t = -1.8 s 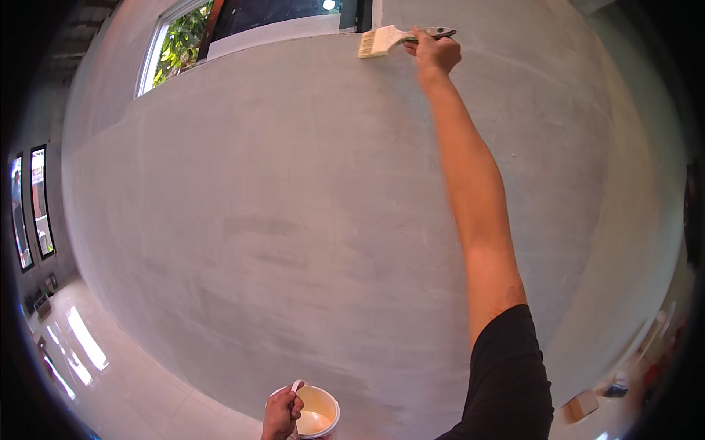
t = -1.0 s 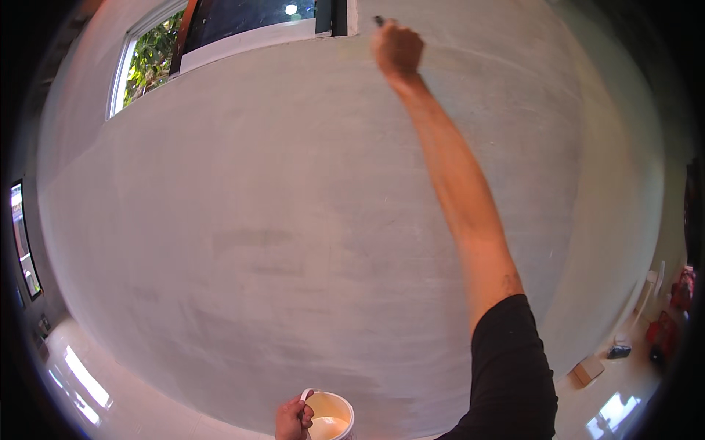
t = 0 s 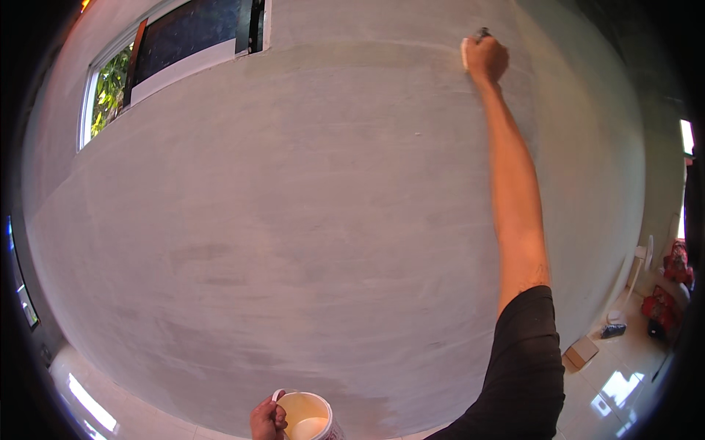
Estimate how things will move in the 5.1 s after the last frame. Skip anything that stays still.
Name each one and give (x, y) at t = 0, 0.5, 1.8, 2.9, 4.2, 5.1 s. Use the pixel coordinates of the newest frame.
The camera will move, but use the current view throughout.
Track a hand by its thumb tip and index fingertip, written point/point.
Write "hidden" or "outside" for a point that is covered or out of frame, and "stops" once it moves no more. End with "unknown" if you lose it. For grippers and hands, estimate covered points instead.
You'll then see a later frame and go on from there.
wide white paintbrush: (471, 46) (375, 35) (514, 67) (547, 76) (532, 72) (534, 74)
small white paint bucket: (305, 418) (311, 416) (332, 406) (342, 397) (344, 395) (334, 399)
left hand: (278, 408)/(283, 409) (289, 408)/(291, 398) (308, 406)/(314, 407) (318, 398)/(320, 387) (313, 397)/(322, 399) (304, 397)/(314, 398)
right hand: (469, 37)/(477, 45) (378, 25)/(391, 35) (520, 60)/(527, 67) (550, 70)/(553, 79) (531, 66)/(535, 74) (533, 69)/(535, 74)

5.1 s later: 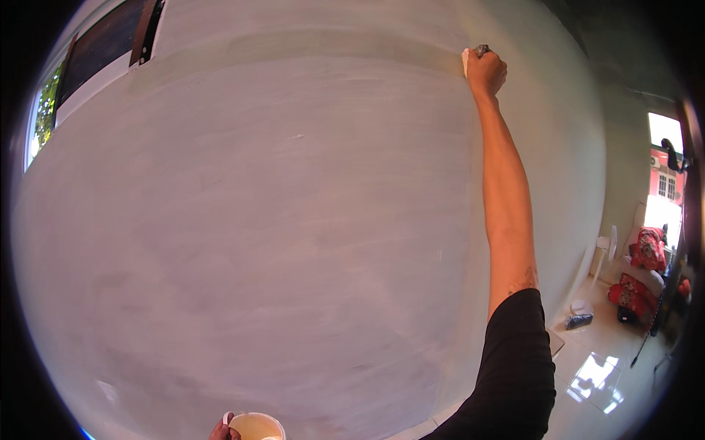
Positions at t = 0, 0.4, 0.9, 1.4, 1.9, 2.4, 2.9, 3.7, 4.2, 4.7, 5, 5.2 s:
wide white paintbrush: (471, 57) (315, 14) (91, 85) (113, 277) (224, 434) outside outside outside outside outside outside outside
small white paint bucket: (256, 429) (249, 439) outside outside outside outside outside outside outside outside stops
left hand: (224, 426)/(235, 427) (224, 434)/(232, 439) outside (179, 439)/(189, 439) (168, 436)/(183, 433) (196, 438)/(212, 434) outside/(222, 438) outside/(214, 438) (193, 436)/(208, 432) outside outside/(207, 432) (193, 439)/(207, 432)
right hand: (471, 52)/(474, 58) (312, 19)/(318, 26) (93, 92)/(98, 94) (113, 275)/(125, 285) (236, 427)/(237, 427) outside outside outside outside outside/(233, 439) outside/(236, 439) outside

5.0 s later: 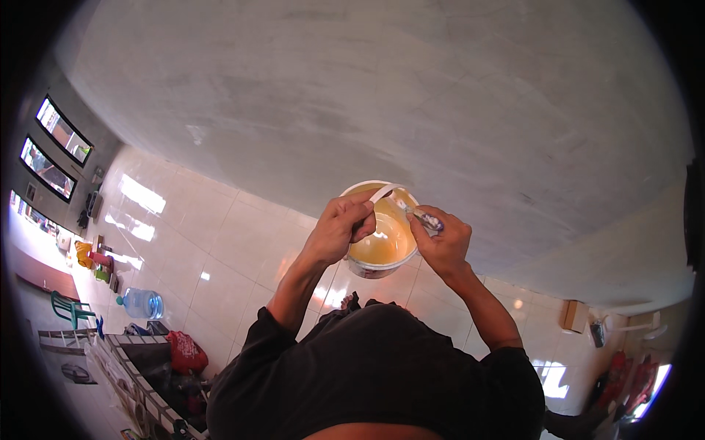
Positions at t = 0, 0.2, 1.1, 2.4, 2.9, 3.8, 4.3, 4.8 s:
wide white paintbrush: (416, 216) (395, 226) (396, 223) (394, 216) (382, 214) (397, 209) (388, 221) (398, 210)
small white paint bucket: (378, 229) (376, 233) (375, 234) (379, 243) (374, 240) stops
left hand: (370, 204)/(389, 195) (370, 203)/(389, 195) (368, 202)/(386, 203) (360, 201)/(379, 196) (358, 200)/(376, 196) (365, 203)/(381, 210) (366, 198)/(384, 192) (365, 200)/(384, 197)
right hand: (413, 218)/(418, 212) (400, 224)/(403, 223) (400, 224)/(405, 218) (392, 224)/(396, 215) (383, 222)/(387, 211) (399, 220)/(401, 210) (388, 220)/(388, 216) (401, 218)/(407, 210)

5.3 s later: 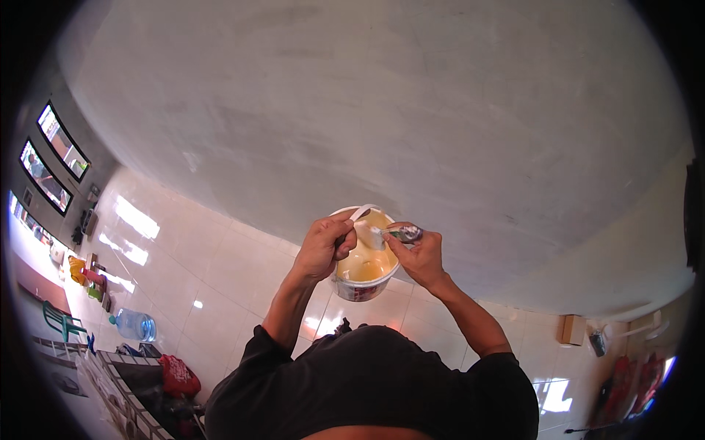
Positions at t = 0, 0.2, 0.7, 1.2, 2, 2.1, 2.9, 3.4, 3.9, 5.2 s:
wide white paintbrush: (384, 233) (364, 250) (381, 229) (372, 252) (555, 63) outside hidden hidden hidden hidden
small white paint bucket: (362, 253) (360, 253) (364, 253) (361, 252) (354, 252) (351, 252) (356, 249) (355, 249) (349, 247) (418, 249)
left hand: (348, 219)/(367, 214) (346, 219)/(364, 211) (347, 220)/(364, 213) (347, 223)/(366, 223) (344, 223)/(359, 216) (344, 225)/(359, 219) (337, 224)/(349, 218) (338, 226)/(341, 243) (336, 235)/(339, 234) (398, 242)/(397, 241)
right hand: (388, 237)/(390, 232) (371, 242)/(370, 245) (384, 238)/(387, 226) (377, 244)/(378, 244) (589, 84)/(582, 79) outside unknown

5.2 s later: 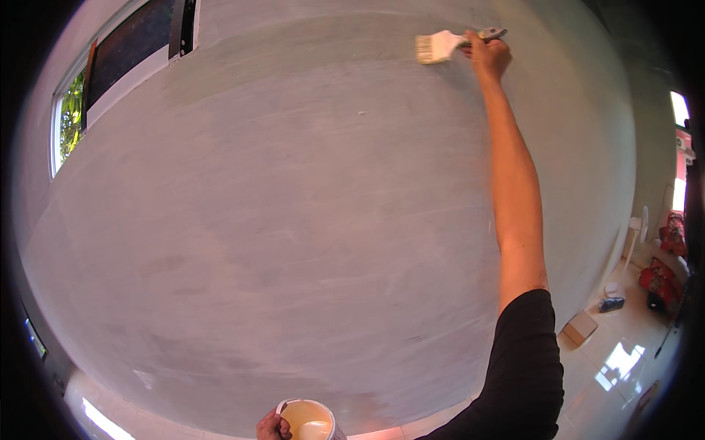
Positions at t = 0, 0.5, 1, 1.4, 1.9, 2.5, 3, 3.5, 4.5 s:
wide white paintbrush: (455, 43) (375, 23) (509, 54) (469, 34) (517, 42) (409, 30) (110, 136) (250, 359) (226, 398)
small white paint bucket: (306, 422) (313, 419) (323, 412) (329, 409) (329, 406) (327, 423) (287, 436) outside outside
left hand: (284, 422)/(285, 422) (291, 418)/(296, 418) (297, 412)/(303, 418) (305, 414)/(308, 413) (297, 407)/(304, 411) (300, 419)/(305, 419) (270, 429)/(276, 427) (249, 423)/(263, 421) (250, 426)/(256, 430)
right hand: (466, 31)/(468, 43) (378, 25)/(389, 31) (514, 45)/(519, 54) (461, 36)/(468, 41) (516, 35)/(522, 46) (402, 28)/(410, 31) (114, 142)/(117, 136) (258, 369)/(254, 356) (244, 418)/(231, 412)

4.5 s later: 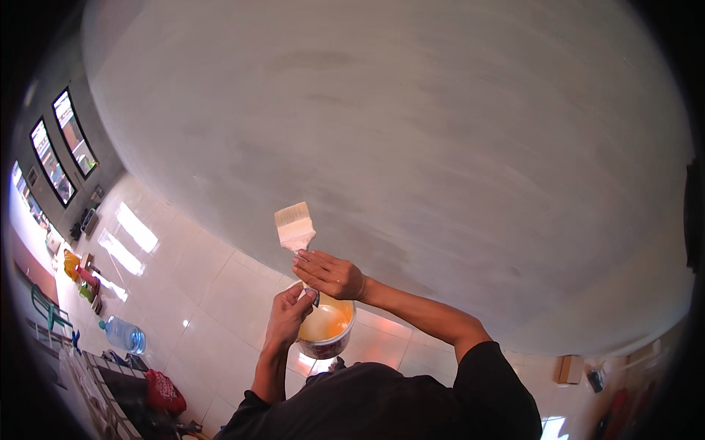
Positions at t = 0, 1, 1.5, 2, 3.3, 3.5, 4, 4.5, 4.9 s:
wide white paintbrush: (301, 249) (290, 246) (305, 265) (312, 253) (324, 313) (326, 314) (331, 317) (329, 304) (329, 305)
small white paint bucket: (323, 326) (311, 309) (304, 320) (294, 308) (305, 316) (305, 317) (306, 317) stops
left hand: (313, 291)/(316, 297) (290, 288)/(286, 293) (309, 301)/(316, 296) (307, 297)/(315, 299) (303, 298)/(313, 306) (306, 298)/(316, 308) (307, 298)/(319, 307) (305, 291)/(317, 298) (307, 288)/(318, 296)
right hand: (310, 278)/(298, 268) outside (328, 288)/(298, 266) (322, 265)/(300, 253) (321, 319)/(328, 318) (326, 321)/(332, 319) (331, 321)/(334, 318) (333, 313)/(335, 301) (326, 313)/(329, 304)

